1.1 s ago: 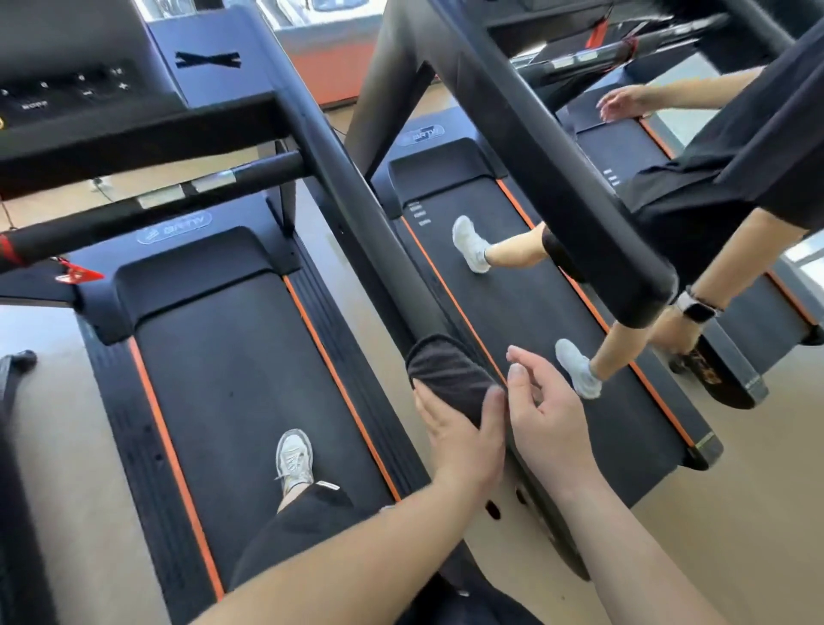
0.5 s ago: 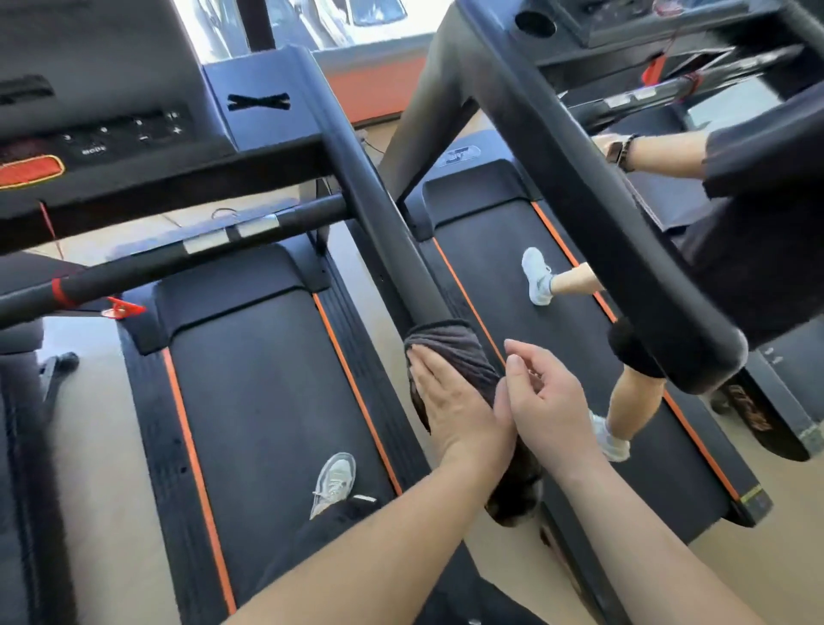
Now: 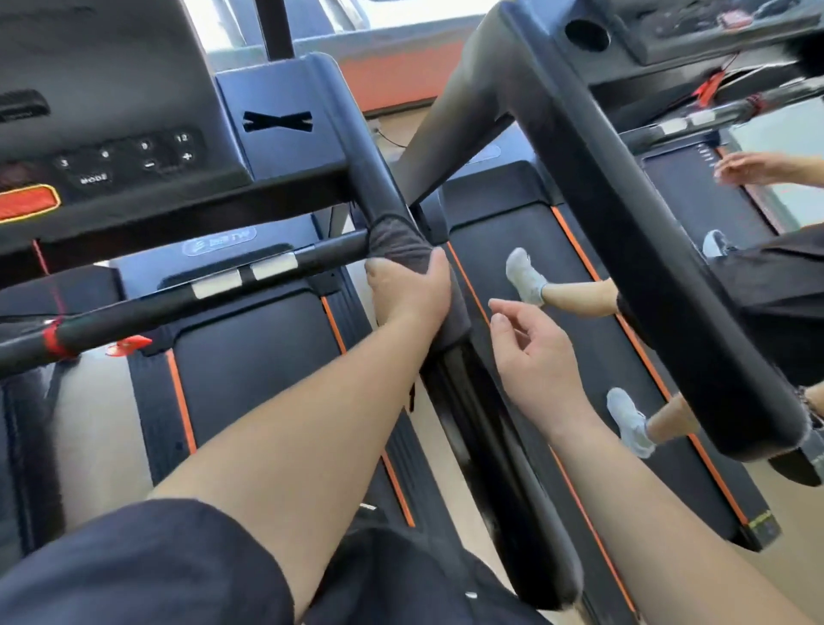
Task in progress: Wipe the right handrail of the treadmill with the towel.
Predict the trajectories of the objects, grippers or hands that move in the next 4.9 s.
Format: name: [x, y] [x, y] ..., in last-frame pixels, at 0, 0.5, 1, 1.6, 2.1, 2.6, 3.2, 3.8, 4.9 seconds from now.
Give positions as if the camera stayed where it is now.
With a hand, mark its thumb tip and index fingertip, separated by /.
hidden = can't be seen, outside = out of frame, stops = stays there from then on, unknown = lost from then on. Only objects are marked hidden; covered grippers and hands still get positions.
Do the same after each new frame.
dark gray and red towel: [412, 264] [461, 356] [509, 494] [494, 454] [525, 544] [511, 565] outside outside outside
left hand: [438, 248]/[381, 265] [502, 376]/[446, 320] [585, 588]/[559, 578] [573, 509]/[526, 486] [526, 597]/[582, 585] [501, 536]/[487, 535] outside outside outside
right hand: [499, 320]/[489, 304] [546, 400]/[535, 382] [651, 544]/[632, 517] [665, 599]/[645, 565] [593, 580]/[580, 546] [530, 495]/[534, 510] outside outside outside

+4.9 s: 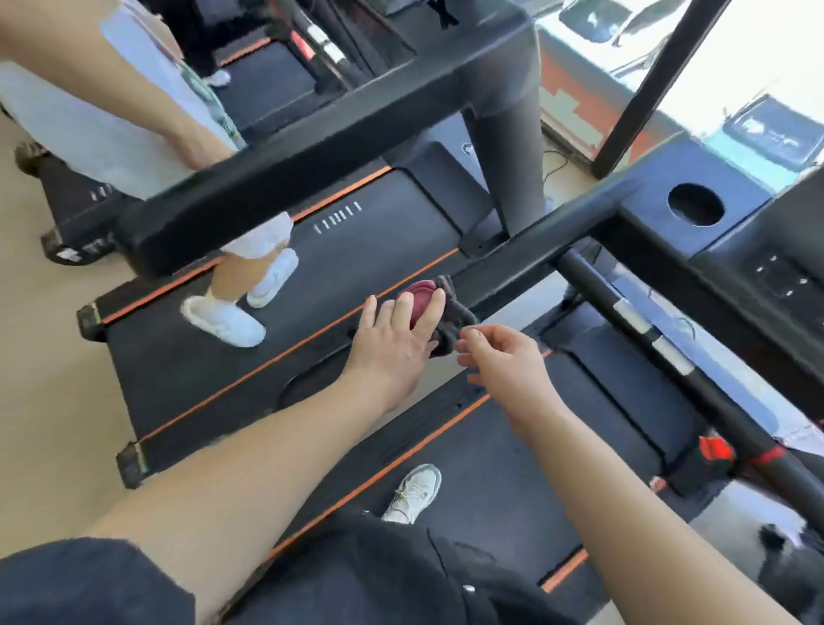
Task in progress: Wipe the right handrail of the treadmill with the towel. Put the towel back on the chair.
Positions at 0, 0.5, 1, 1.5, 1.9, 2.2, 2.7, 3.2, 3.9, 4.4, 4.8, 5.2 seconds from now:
dark gray and red towel: [425, 313] [289, 441] [481, 501] outside outside outside hidden outside hidden outside outside outside
left hand: [431, 340]/[431, 289] [285, 475]/[280, 447] [489, 527]/[495, 498] outside outside outside unknown
right hand: [471, 332]/[458, 340] [388, 416]/[376, 424] [511, 462]/[495, 479] outside outside outside unknown

